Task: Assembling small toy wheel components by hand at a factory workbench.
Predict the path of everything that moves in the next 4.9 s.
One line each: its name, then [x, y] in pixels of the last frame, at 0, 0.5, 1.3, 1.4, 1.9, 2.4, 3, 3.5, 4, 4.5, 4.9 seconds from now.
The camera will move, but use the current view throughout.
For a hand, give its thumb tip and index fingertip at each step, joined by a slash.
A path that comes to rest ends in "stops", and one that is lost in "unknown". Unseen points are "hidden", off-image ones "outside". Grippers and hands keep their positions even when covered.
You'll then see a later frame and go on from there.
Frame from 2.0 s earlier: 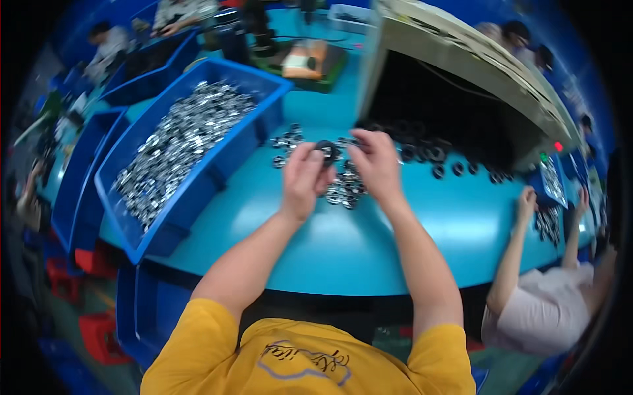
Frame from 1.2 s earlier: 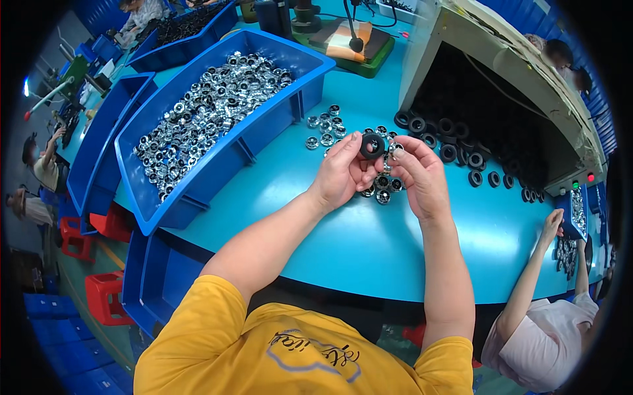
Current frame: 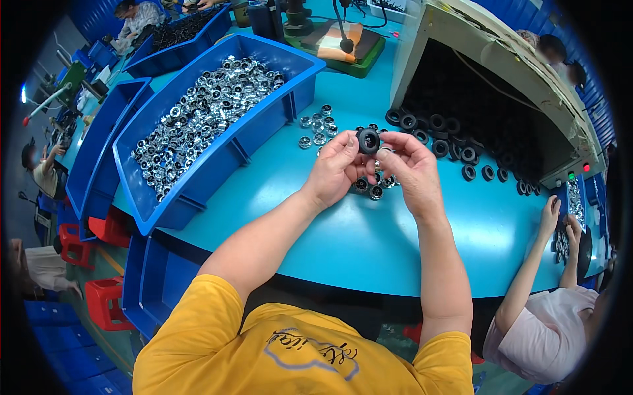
black rubber toy tire: [369, 141] [370, 144] [371, 145] [375, 144] [366, 138] [367, 142] [372, 147] [366, 148] [360, 147] [374, 146] [372, 155]
chrome toy wheel hub: [387, 148] [391, 147] [392, 147] [392, 147] [393, 147] [389, 148] [381, 150] [370, 152] [362, 151] [377, 147] [375, 153]
left hand: [352, 136]/[370, 143] [353, 135]/[366, 145] [363, 145]/[365, 152] [366, 145]/[370, 151] [354, 135]/[365, 142] [359, 138]/[368, 142] [368, 149]/[372, 147] [369, 144]/[372, 141] [363, 143]/[364, 137] [373, 152]/[378, 136] [373, 168]/[379, 138]
right hand: [380, 153]/[380, 138] [387, 151]/[389, 135] [369, 158]/[372, 155] [372, 158]/[375, 155] [379, 164]/[381, 130] [385, 161]/[392, 138] [383, 159]/[385, 144] [371, 163]/[372, 138] [362, 164]/[367, 141] [378, 148]/[379, 136] [372, 154]/[375, 145]

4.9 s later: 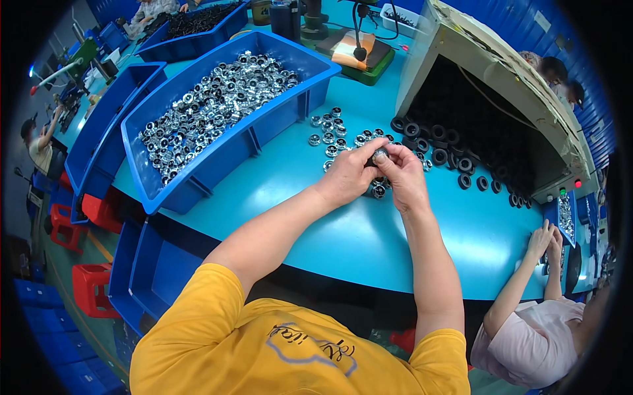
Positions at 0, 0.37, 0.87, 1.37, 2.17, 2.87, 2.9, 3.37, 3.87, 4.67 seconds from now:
left hand: [377, 169]/[385, 141] [374, 168]/[383, 144] [374, 168]/[380, 144] [379, 169]/[387, 145] [377, 169]/[385, 146] [377, 167]/[384, 145] [377, 167]/[384, 145] [376, 169]/[384, 146] [375, 168]/[386, 145] [373, 150]/[383, 141]

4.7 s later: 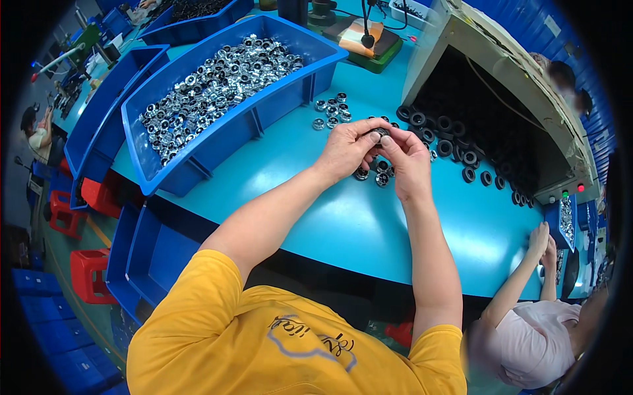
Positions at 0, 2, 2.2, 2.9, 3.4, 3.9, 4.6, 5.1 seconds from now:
left hand: [379, 136]/[389, 128] [387, 148]/[395, 129] [380, 137]/[391, 129] [378, 143]/[381, 127] [382, 159]/[396, 132] [382, 147]/[390, 125] [381, 145]/[392, 126] [373, 154]/[391, 135]
right hand: [385, 137]/[385, 132] [399, 134]/[391, 131] [396, 134]/[389, 130] [385, 137]/[387, 130] [387, 139]/[389, 134] [396, 135]/[392, 131] [387, 137]/[384, 134] [380, 141]/[384, 136]

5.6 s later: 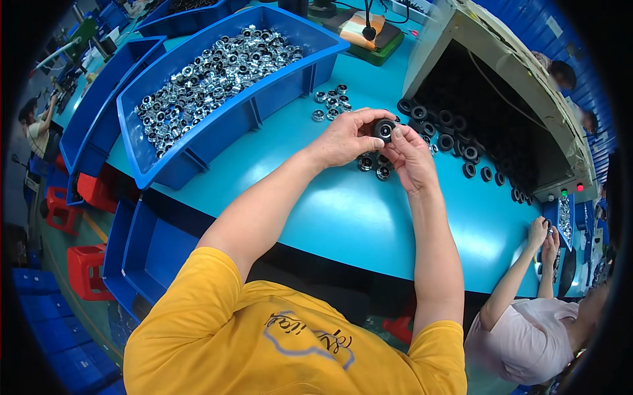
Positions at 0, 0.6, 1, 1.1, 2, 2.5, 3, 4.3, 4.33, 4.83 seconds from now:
black rubber toy tire: [384, 130] [377, 130] [387, 133] [387, 135] [379, 124] [381, 133] [303, 119] [283, 132] stops
chrome toy wheel hub: [386, 130] [377, 130] [389, 133] [389, 135] [379, 124] [382, 133] [305, 119] [283, 131] stops
left hand: [381, 146]/[394, 121] [378, 127]/[388, 119] [380, 147]/[395, 122] [378, 148]/[395, 125] [377, 141]/[383, 115] [376, 144]/[386, 122] [306, 133]/[308, 108] [384, 135]/[388, 136] stops
right hand: [396, 129]/[389, 127] [389, 131]/[383, 128] [392, 130]/[389, 125] [390, 131]/[388, 127] [385, 135]/[390, 118] [388, 134]/[388, 124] [448, 136]/[451, 132] [397, 130]/[394, 123] [397, 130]/[394, 124] [394, 132]/[388, 127]

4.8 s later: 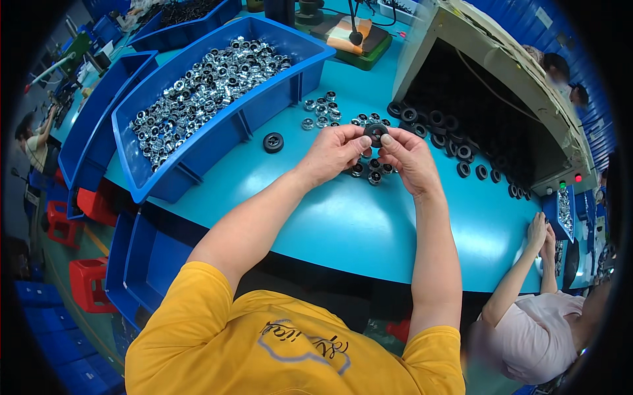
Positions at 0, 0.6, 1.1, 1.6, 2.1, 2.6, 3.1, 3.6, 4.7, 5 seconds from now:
black rubber toy tire: [375, 134] [376, 134] [375, 135] [372, 131] [372, 130] [369, 127] [369, 126] [369, 138] [361, 141] [360, 142]
chrome toy wheel hub: hidden hidden hidden [427, 149] [420, 132] [402, 130] [398, 132] [391, 138] [382, 143] [381, 144]
left hand: [370, 141]/[374, 142] [370, 142]/[369, 129] [371, 144]/[376, 141] [365, 138]/[373, 137] [363, 137]/[372, 135] [360, 133]/[370, 131] [357, 132]/[369, 130] [372, 150]/[365, 130] [374, 151]/[362, 130] [372, 153]/[359, 132]
right hand: [383, 137]/[378, 132] [382, 138]/[377, 138] [395, 137]/[398, 134] [425, 158]/[427, 143] [415, 140]/[421, 124] [397, 139]/[401, 123] [395, 138]/[400, 125] [390, 147]/[391, 130] [383, 155]/[381, 137] [381, 155]/[379, 138]

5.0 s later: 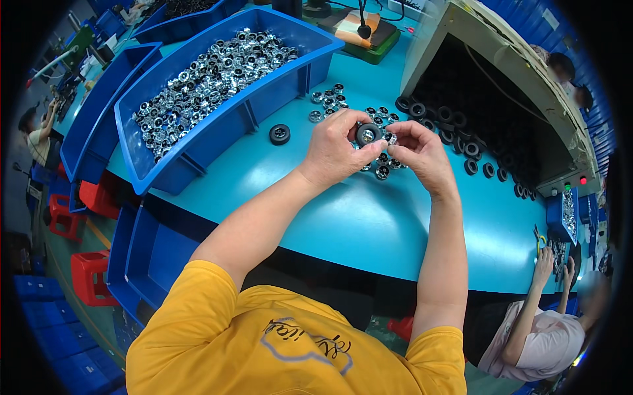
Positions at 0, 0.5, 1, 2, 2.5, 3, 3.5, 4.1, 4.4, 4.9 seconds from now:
black rubber toy tire: [369, 135] [367, 136] [363, 120] [365, 124] [372, 129] [371, 127] [370, 123] [373, 125] [373, 128] [368, 129]
chrome toy wheel hub: [390, 138] [389, 139] [391, 136] [391, 135] [379, 132] [379, 130] [390, 123] [381, 128] [380, 129] [373, 132]
left hand: [381, 147]/[368, 125] [379, 146]/[366, 126] [372, 126]/[368, 124] [350, 110]/[380, 122] [360, 115]/[380, 125] [364, 119]/[384, 126] [355, 110]/[380, 117] [358, 112]/[382, 117] [361, 115]/[384, 120] [376, 130]/[384, 125]
right hand: [390, 149]/[388, 132] [390, 150]/[387, 133] [392, 148]/[389, 130] [390, 146]/[394, 128] [379, 141]/[385, 129] [378, 140]/[386, 125] [387, 133]/[394, 125] [377, 140]/[388, 137] stops

